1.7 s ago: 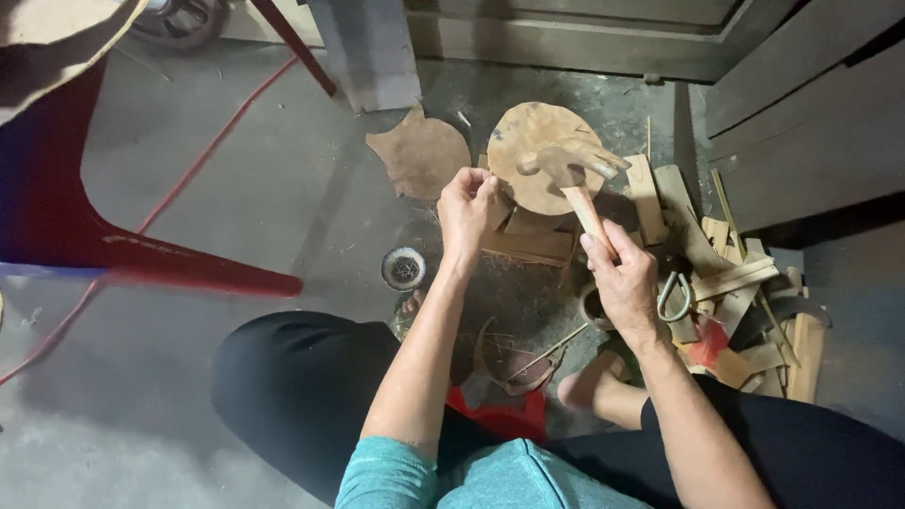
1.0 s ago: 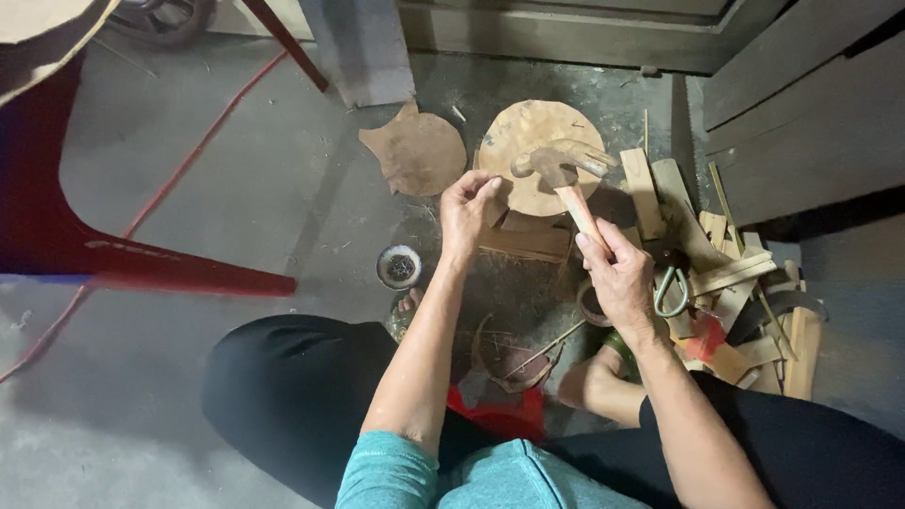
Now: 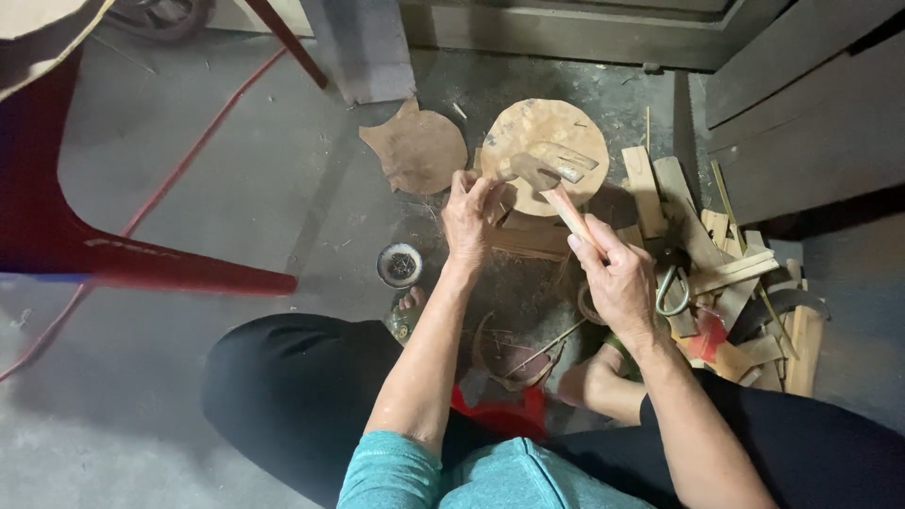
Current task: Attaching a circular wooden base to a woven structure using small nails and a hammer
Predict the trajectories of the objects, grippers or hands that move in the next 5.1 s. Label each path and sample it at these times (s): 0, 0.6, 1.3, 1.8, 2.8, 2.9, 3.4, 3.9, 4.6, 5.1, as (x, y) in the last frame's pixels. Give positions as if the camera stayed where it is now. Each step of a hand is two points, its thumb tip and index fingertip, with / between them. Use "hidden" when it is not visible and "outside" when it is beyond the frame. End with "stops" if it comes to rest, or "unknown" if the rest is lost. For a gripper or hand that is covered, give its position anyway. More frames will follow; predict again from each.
claw hammer with wooden handle: (561, 205) (570, 195) (558, 203) (567, 198) (545, 189) (546, 189) (541, 191) (543, 190) (562, 204) (567, 194)
right hand: (574, 240)/(579, 219) (581, 233)/(587, 209) (573, 239)/(575, 214) (555, 232)/(573, 214) (538, 217)/(548, 217) (532, 216)/(540, 208) (538, 220)/(548, 215) (537, 226)/(547, 211) (585, 241)/(583, 215) (585, 233)/(588, 207)

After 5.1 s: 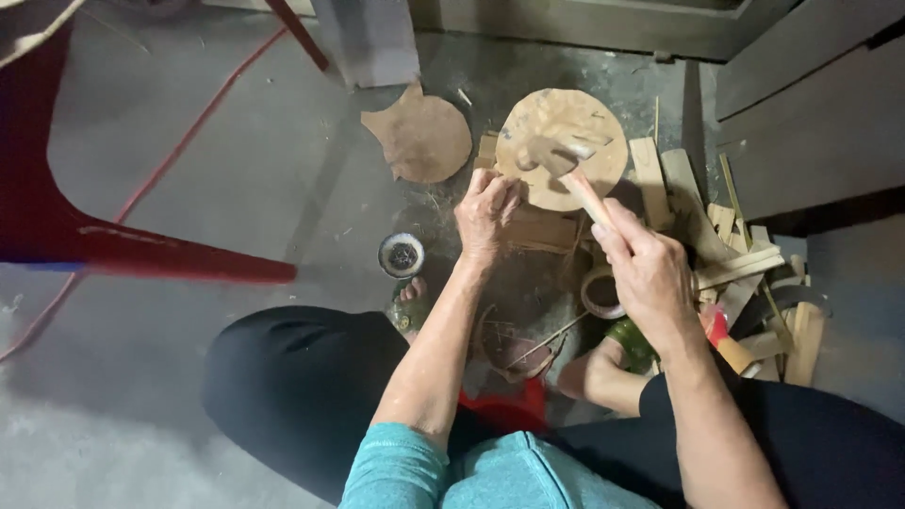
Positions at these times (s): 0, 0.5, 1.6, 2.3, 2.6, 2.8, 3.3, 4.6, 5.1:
claw hammer with wooden handle: (581, 189) (583, 188) (657, 142) (666, 129) (682, 143) (653, 207) (630, 242) stops
left hand: (521, 187)/(520, 183) (519, 185)/(514, 181) (521, 182)/(515, 181) (521, 183)/(514, 182) (520, 184)/(514, 184) (520, 182)/(512, 183) (522, 185)/(515, 183) (522, 188)/(512, 174) (553, 210)/(491, 153)
right hand: (599, 231)/(602, 204) (600, 229)/(601, 205) (663, 191)/(648, 188) (675, 175)/(672, 159) (675, 185)/(684, 170) (660, 227)/(663, 214) (661, 172)/(664, 162) (515, 177)/(523, 179) (517, 170)/(526, 173)

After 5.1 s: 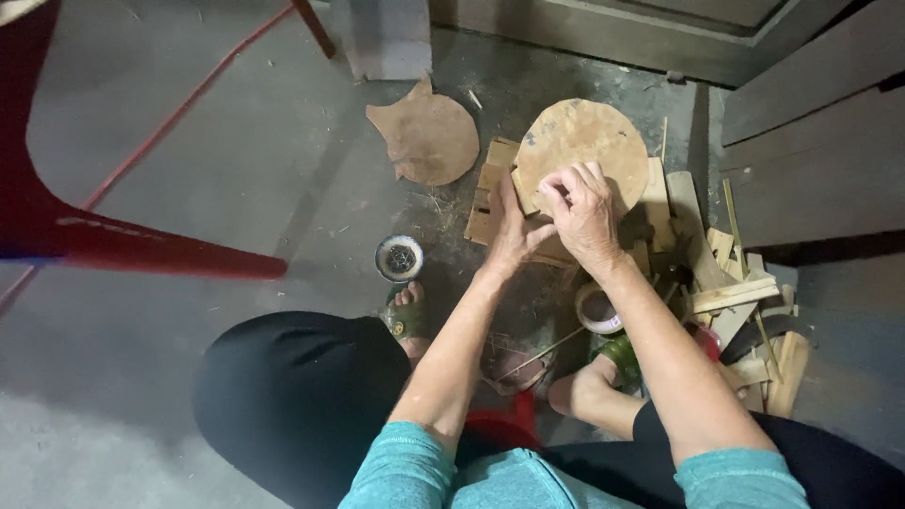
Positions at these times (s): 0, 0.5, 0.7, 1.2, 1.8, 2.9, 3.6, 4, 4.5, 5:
light round wooden disc: (583, 160) (586, 155) (586, 159) (590, 160) (590, 161) (586, 177) (586, 179) (593, 177) stops
left hand: (566, 227)/(508, 164) (571, 225)/(513, 168) (574, 229)/(516, 171) (566, 224)/(521, 167) (565, 225)/(526, 167) (563, 244)/(521, 149) (526, 181)/(500, 143) (567, 196)/(531, 144) (561, 201)/(517, 143) (658, 199)/(656, 182)
right hand: (537, 185)/(546, 189) (546, 185)/(554, 189) (586, 177)/(587, 182) (595, 223)/(599, 229) (596, 226)/(607, 226) (653, 178)/(647, 180) (660, 172)/(662, 173) (637, 161)/(638, 160) (659, 164)/(660, 162) (659, 176)/(671, 174)

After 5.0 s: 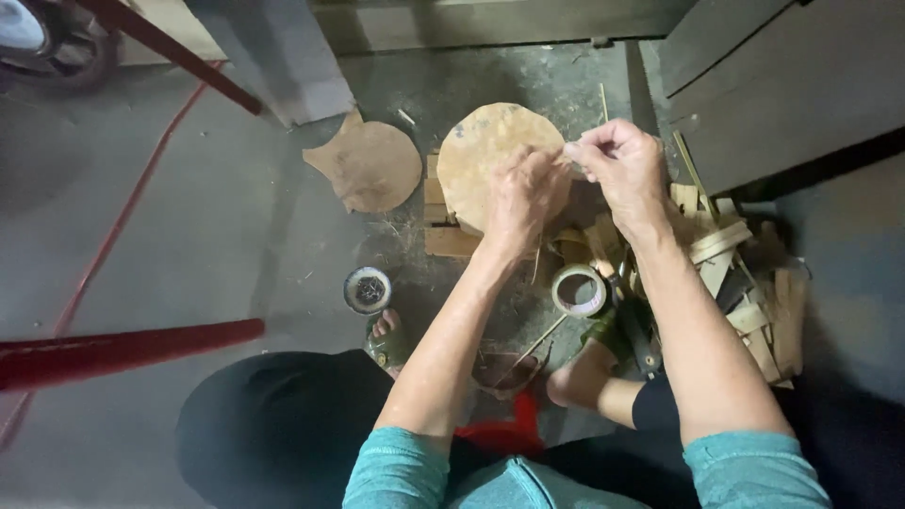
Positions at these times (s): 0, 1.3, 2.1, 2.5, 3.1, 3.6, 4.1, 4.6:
claw hammer with wooden handle: (598, 247) (636, 163) (610, 139) (638, 137) hidden hidden (619, 241) (619, 241)
light round wooden disc: (503, 167) (501, 169) (499, 164) (502, 166) (505, 171) (509, 171) (518, 154) (571, 82)
left hand: (572, 171)/(566, 154) (479, 179)/(476, 185) (480, 178)/(475, 175) (480, 173)/(477, 181) (460, 183)/(459, 191) (459, 183)/(460, 194) (452, 173)/(460, 182) (388, 168)/(401, 161)
right hand: (568, 147)/(580, 142) (643, 190)/(635, 191) (642, 177)/(627, 155) (647, 171)/(639, 167) (617, 177)/(619, 171) (568, 145)/(571, 135) (577, 128)/(584, 131) (634, 91)/(615, 83)

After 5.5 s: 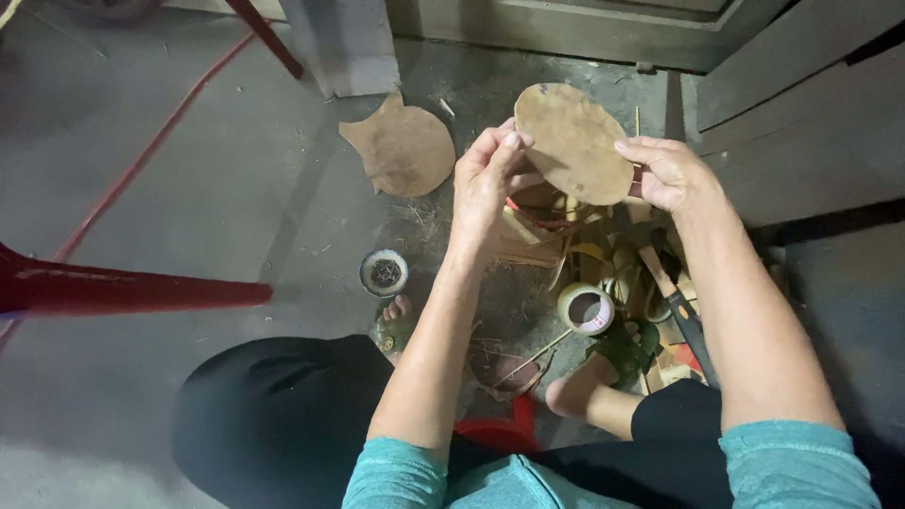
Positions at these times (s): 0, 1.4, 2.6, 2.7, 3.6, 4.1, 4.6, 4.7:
light round wooden disc: (574, 143) (585, 137) (556, 164) (555, 163) (559, 148) stops
woven bamboo and wood frame: (544, 205) (544, 205) (544, 205) (544, 205) (516, 203) (512, 205) (493, 185) (493, 183)
small metal nail: (520, 134) (557, 103) hidden hidden hidden hidden hidden hidden
left hand: (512, 135)/(528, 142) (553, 111)/(560, 122) (478, 184)/(487, 182) (497, 188)/(500, 186) (517, 178)/(494, 161) (518, 181)/(495, 160) (502, 190)/(500, 155) (495, 195)/(502, 154)
right hand: (622, 144)/(620, 143) (613, 142)/(610, 140) (598, 138)/(629, 100) (580, 136)/(592, 107) (511, 163)/(517, 158) (511, 162)/(518, 159) (516, 157)/(522, 155) (517, 155)/(522, 152)

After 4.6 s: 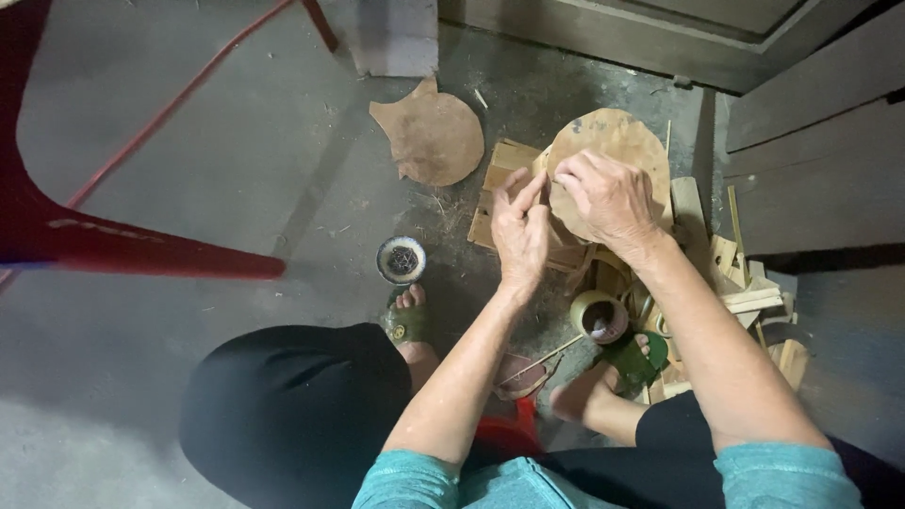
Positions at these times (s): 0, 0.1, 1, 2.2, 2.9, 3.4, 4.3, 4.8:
claw hammer with wooden handle: hidden hidden hidden (664, 289) (801, 171) (627, 202) (616, 209) (621, 210)
left hand: (541, 206)/(546, 172) (534, 210)/(548, 171) (554, 194)/(548, 185) (547, 199)/(544, 199) stops
right hand: (560, 176)/(566, 175) (561, 174)/(567, 172) (560, 189)/(560, 194) (671, 313)/(678, 306) (790, 208)/(794, 167) (638, 230)/(622, 192) (629, 233)/(611, 219) (640, 234)/(624, 226)

